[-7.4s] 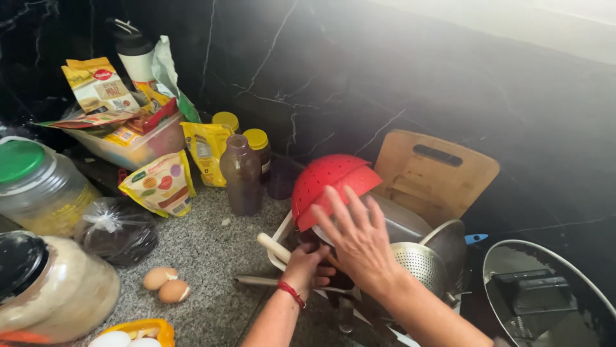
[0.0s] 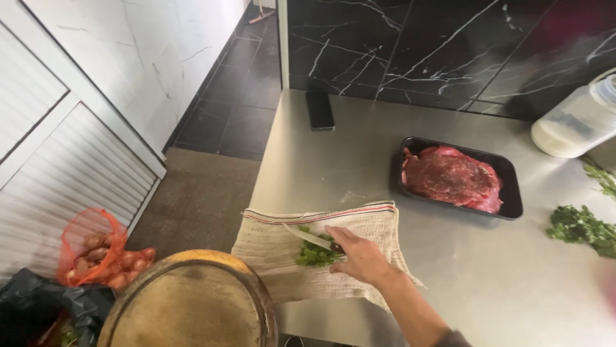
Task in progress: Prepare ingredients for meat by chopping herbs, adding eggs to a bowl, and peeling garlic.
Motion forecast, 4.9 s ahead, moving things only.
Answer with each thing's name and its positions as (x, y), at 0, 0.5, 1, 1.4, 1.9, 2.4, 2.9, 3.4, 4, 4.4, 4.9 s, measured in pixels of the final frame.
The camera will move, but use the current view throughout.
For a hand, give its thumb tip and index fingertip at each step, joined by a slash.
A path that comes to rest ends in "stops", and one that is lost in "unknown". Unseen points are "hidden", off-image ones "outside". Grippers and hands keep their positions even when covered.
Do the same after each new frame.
round wooden cutting board: hidden hidden (298, 271) (340, 248) (340, 243) stops
dark-handled kitchen knife: (318, 240) (317, 242) (391, 181) (355, 225) (364, 223) (396, 277) (372, 282) (380, 286) (367, 278) (364, 280) (367, 273)
small bunch of green herbs: (316, 253) (318, 252) (392, 199) (352, 238) (338, 239) (339, 243) (346, 245) (365, 261) (363, 258) stops
right hand: (336, 272)/(324, 226) (339, 254)/(333, 244) (400, 219)/(398, 206) (370, 247)/(368, 237) (377, 254)/(373, 223) (398, 299)/(392, 289) (376, 319)/(382, 291) (384, 326)/(388, 291) (370, 315)/(374, 285) (363, 309)/(372, 284) (366, 303)/(372, 277)

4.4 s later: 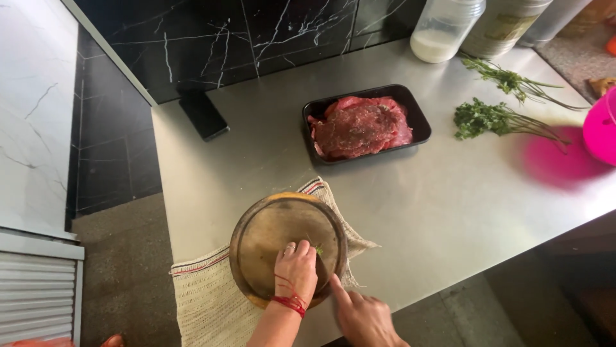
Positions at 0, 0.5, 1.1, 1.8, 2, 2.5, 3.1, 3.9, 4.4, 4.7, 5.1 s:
dark-handled kitchen knife: (328, 273) (328, 266) (324, 270) (319, 271) (320, 264) (319, 274) (320, 267) (312, 268) (307, 263) stops
left hand: (307, 258)/(310, 255) (308, 256)/(308, 252) (304, 260)/(307, 256) (306, 259)/(306, 255) (306, 262)/(305, 244) (300, 261)/(302, 260) (307, 265)/(301, 245) (300, 260)/(299, 260) (295, 263)/(297, 262) (298, 261)/(298, 262) (299, 262)/(295, 251)
right hand: (339, 301)/(337, 274) (339, 295)/(333, 268) (335, 300)/(331, 273) (328, 303)/(327, 274) (333, 296)/(329, 268) (329, 304)/(328, 277) (334, 300)/(329, 273) (324, 303)/(321, 275) (322, 299)/(317, 270) stops

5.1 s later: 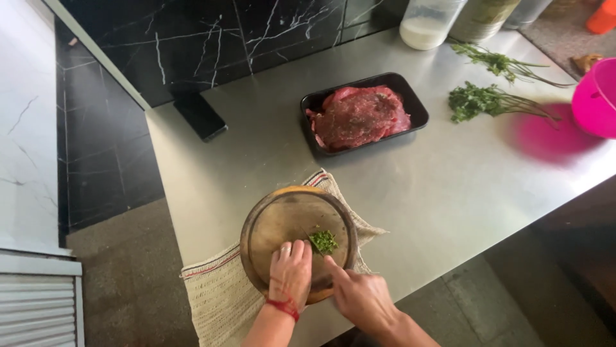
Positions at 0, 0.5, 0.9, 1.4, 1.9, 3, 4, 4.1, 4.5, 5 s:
dark-handled kitchen knife: (321, 254) (325, 265) (321, 268) (322, 268) (322, 272) (318, 270) (309, 257) (316, 262) (313, 262) (310, 262)
left hand: (310, 257)/(305, 245) (308, 256)/(306, 257) (304, 259)/(304, 254) (303, 257)/(302, 256) (301, 262)/(302, 254) (299, 263)/(299, 258) (298, 264)/(297, 256) (295, 262)/(297, 254) (293, 263)/(296, 262) (294, 261)/(296, 261)
right hand: (340, 286)/(332, 259) (342, 296)/(333, 268) (337, 300)/(329, 271) (336, 299)/(331, 272) (341, 306)/(335, 279) (336, 306)/(328, 278) (327, 292)/(321, 265) (335, 294)/(327, 266) (331, 296)/(323, 270) (326, 294)/(319, 267)

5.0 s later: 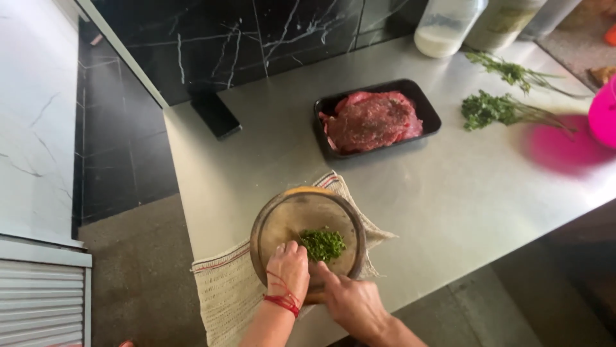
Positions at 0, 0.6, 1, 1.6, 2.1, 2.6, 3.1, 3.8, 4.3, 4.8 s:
dark-handled kitchen knife: (316, 260) (319, 264) (317, 264) (315, 262) (310, 253) (345, 252) (323, 262) (319, 259) (315, 259) (330, 252)
small bunch of green herbs: (322, 245) (321, 243) (321, 244) (321, 246) (318, 241) (317, 244) (312, 245) (312, 242) (310, 241) (309, 246)
left hand: (299, 259)/(301, 259) (307, 256)/(301, 248) (301, 254)/(301, 253) (300, 257)/(301, 256) (298, 257)/(299, 256) (298, 255)/(291, 241) (305, 252)/(299, 242) (297, 249)/(300, 250) (295, 251)/(297, 249) (287, 258)/(291, 242)
right hand: (331, 292)/(325, 266) (338, 298)/(329, 270) (332, 295)/(326, 266) (329, 292)/(323, 266) (327, 290)/(321, 262) (363, 286)/(352, 258) (342, 293)/(331, 268) (338, 289)/(329, 263) (330, 289)/(323, 263) (352, 274)/(339, 254)

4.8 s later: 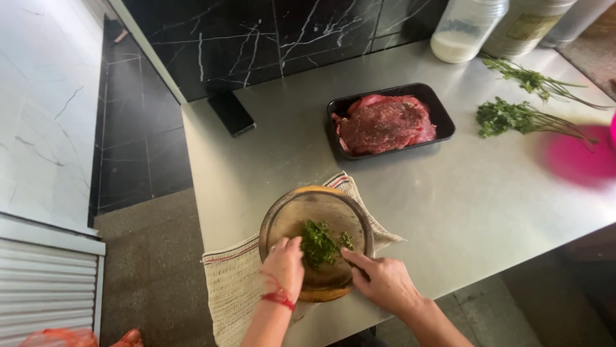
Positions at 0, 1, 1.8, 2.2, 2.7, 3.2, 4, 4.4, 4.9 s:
dark-handled kitchen knife: (339, 250) (327, 268) (319, 260) (358, 257) (320, 272) (320, 274) (328, 251) (335, 255) (337, 262)
left hand: (297, 254)/(300, 239) (294, 263)/(300, 260) (296, 260)/(301, 254) (301, 240)/(307, 233) (300, 258)/(296, 249) (290, 262)/(295, 257) (308, 242)/(311, 243) (300, 245)/(308, 240) (300, 253)/(299, 240)
right hand: (361, 272)/(348, 253) (348, 300)/(338, 273) (340, 292)/(330, 269) (376, 290)/(364, 263) (343, 303)/(331, 280) (337, 305)/(330, 280) (343, 283)/(336, 258) (352, 278)/(343, 259) (356, 290)/(348, 265)

